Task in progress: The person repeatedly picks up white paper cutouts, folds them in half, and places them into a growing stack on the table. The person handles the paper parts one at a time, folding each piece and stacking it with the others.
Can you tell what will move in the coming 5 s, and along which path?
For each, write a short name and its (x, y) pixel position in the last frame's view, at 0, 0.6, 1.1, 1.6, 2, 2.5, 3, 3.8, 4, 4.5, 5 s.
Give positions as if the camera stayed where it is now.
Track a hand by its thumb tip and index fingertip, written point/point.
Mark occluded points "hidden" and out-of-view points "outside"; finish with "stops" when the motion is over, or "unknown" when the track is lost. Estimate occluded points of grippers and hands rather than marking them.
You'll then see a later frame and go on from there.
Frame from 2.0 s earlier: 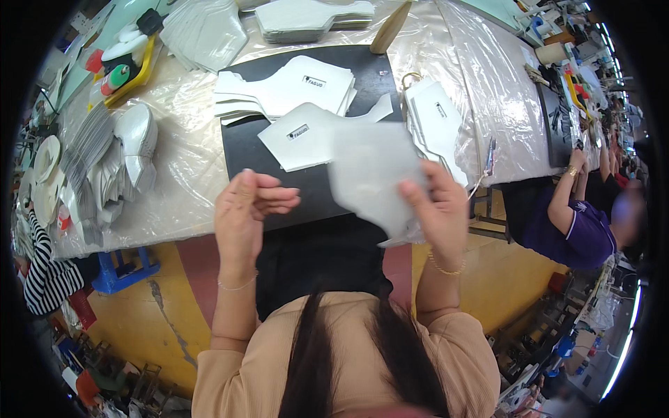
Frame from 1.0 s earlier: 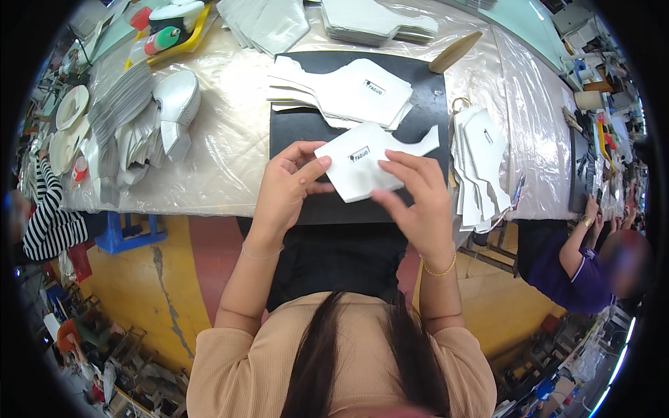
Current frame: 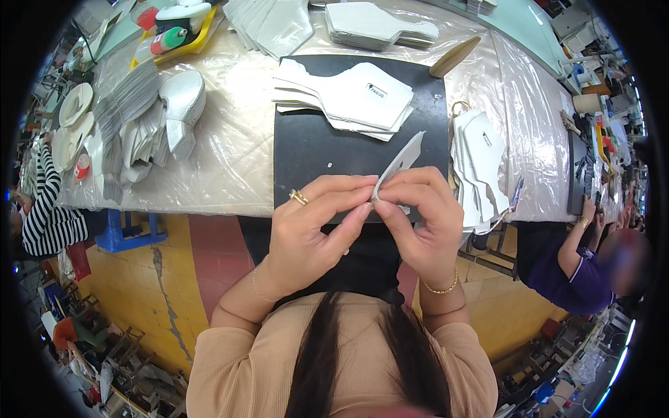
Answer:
white paper cutout with logo window: (395, 167) (376, 170) (369, 183) (374, 190) (391, 174) (402, 185) (389, 188) (485, 181) (500, 195) (550, 226) (568, 234)
thin white backing sheet with logo label: hidden hidden (358, 192) (348, 188) (347, 178) (357, 176) (340, 178) (410, 193) (419, 196) (392, 205) (341, 187)
left hand: (364, 207)/(366, 190) (349, 200)/(347, 195) (351, 192)/(342, 182) (353, 192)/(330, 197) (339, 177)/(321, 188) (360, 194)/(337, 196) (373, 192)/(364, 165) (388, 194)/(381, 192) (402, 196)/(395, 199) (369, 197)/(360, 198) (321, 186)/(303, 178)
right hand: (375, 204)/(381, 194) (361, 202)/(364, 194) (371, 199)/(376, 194) (392, 202)/(396, 196) (424, 185)/(418, 183) (373, 218)/(398, 186) (379, 209)/(400, 197) (522, 176)/(517, 192) (536, 202)/(530, 216) (579, 232)/(571, 239) (585, 242)/(579, 249)

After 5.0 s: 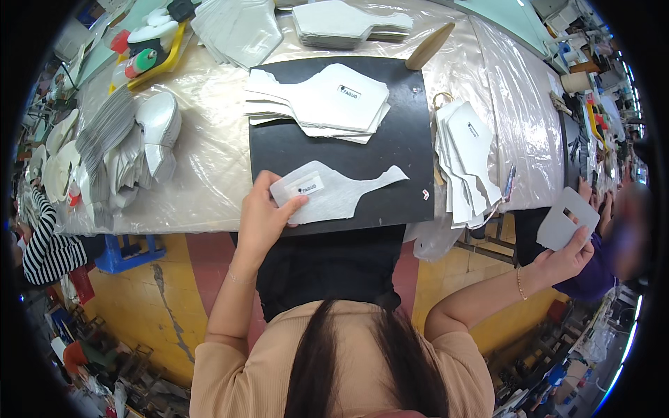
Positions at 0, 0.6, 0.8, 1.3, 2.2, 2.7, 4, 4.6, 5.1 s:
white paper cutout with logo window: (566, 222) (484, 224) (404, 236) (335, 245) (318, 197) stops
left hand: (303, 195)/(285, 187) (357, 228)/(347, 179) (353, 239)/(332, 191) (317, 243)/(334, 229) (289, 198)/(285, 208) stops
right hand: (584, 228)/(578, 236) (512, 210)/(515, 221) (418, 222)/(432, 223) (359, 248)/(368, 214) (338, 190)/(353, 184) stops

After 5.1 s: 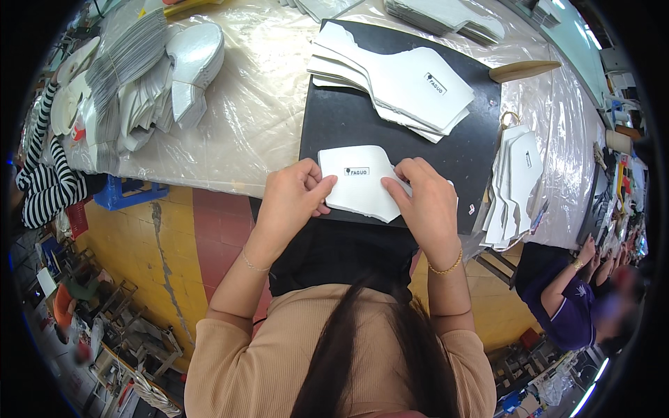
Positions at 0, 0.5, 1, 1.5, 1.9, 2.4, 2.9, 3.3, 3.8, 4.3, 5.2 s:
white paper cutout with logo window: (364, 183) (371, 178) (348, 188) (331, 191) (322, 190) (344, 179) (331, 176) (371, 183) (377, 180) (376, 179) (450, 201)
left hand: (336, 177)/(324, 187) (369, 199)/(376, 164) (361, 221)/(371, 184) (343, 223)/(352, 184) (359, 233)/(377, 196) (392, 238)/(412, 197) (332, 191)/(330, 147) (364, 205)/(361, 164) (373, 208)/(372, 165) (354, 196)/(336, 146) (359, 112)/(354, 69)
right hand: (387, 182)/(402, 179) (383, 178)/(398, 175) (420, 218)/(430, 204) (412, 203)/(421, 205) (407, 205)/(418, 204) (426, 178)/(448, 160) (380, 207)/(400, 167) (360, 240)/(381, 187) (354, 226)/(388, 163) (429, 226)/(478, 189) (475, 228)/(479, 200)

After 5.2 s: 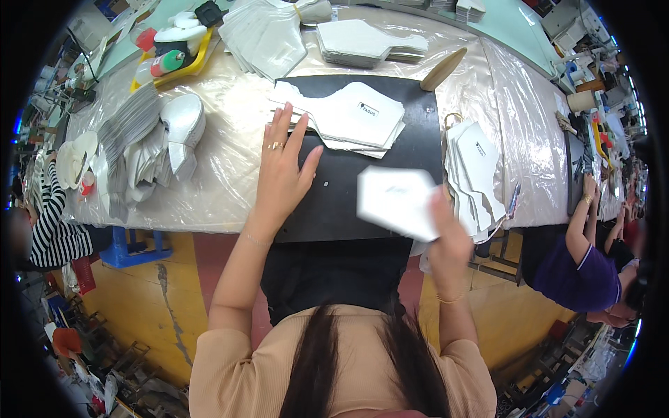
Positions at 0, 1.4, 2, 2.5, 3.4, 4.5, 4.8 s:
white paper cutout with logo window: (400, 201) (469, 154) (469, 154) (469, 154) hidden hidden hidden
white paper cutout with logo window: (354, 112) (347, 187) (360, 219) (366, 224) (479, 172) stops
white paper cutout with logo window: hidden (355, 116) (355, 116) (355, 116) (360, 120) (364, 230) (356, 214)
left hand: (315, 149)/(303, 115) (333, 188)/(323, 153) (336, 222)/(324, 164) (335, 226)/(328, 173) (341, 123)/(328, 106) (360, 219)/(359, 193) (349, 192)/(349, 175)
right hand: (442, 224)/(434, 196) (386, 184)/(393, 153) (416, 205)/(434, 165) (414, 212)/(415, 194) (469, 188)/(484, 171) (397, 217)/(394, 207) (397, 222)/(397, 194)

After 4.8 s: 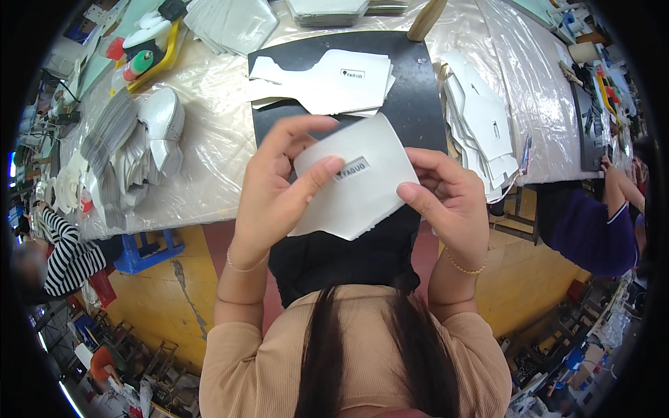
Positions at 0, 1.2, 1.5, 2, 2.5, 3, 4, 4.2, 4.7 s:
white paper cutout with logo window: (347, 183) (358, 156) (344, 153) (317, 171) (328, 181) (337, 184) (351, 192) stops
left hand: (336, 158)/(334, 139) (357, 184)/(361, 148) (331, 181)/(332, 168) (319, 181)/(318, 179) (328, 184)/(326, 187) (339, 195)/(337, 197) (343, 204)/(336, 216) (352, 205)/(342, 212) (324, 209)/(313, 224)
right hand: (396, 186)/(392, 154) (373, 168)/(372, 162) (356, 177)/(354, 167) (336, 193)/(337, 178) (342, 190)/(346, 182) (350, 197)/(360, 194) (386, 190)/(382, 190) (366, 219)/(371, 186) (408, 159)/(421, 174)

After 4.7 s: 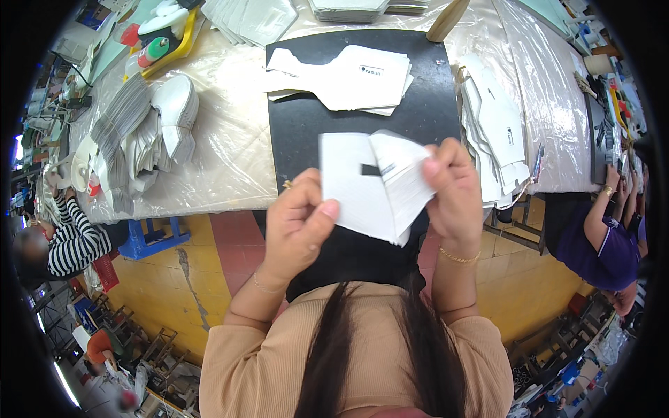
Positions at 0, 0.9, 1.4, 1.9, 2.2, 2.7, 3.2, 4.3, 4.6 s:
white paper cutout with logo window: (361, 186) (353, 204) (387, 192) (345, 180) (340, 184) (341, 185) (345, 185) (338, 190) (337, 196)
left hand: (337, 204)/(324, 218) (367, 194)/(352, 126) (353, 187)/(346, 169) (327, 184)/(320, 149) (319, 186)/(316, 160) (329, 208)/(337, 185) (336, 215)/(341, 185) (335, 152)/(332, 135) (341, 168)/(342, 129)
right hand: (423, 159)/(435, 175) (439, 142)/(435, 156) (412, 153)/(429, 143) (375, 159)/(376, 156) (363, 166)/(371, 158) (363, 170)/(369, 157) (370, 169)/(375, 159) (368, 175)/(373, 164) (368, 190)/(365, 181)

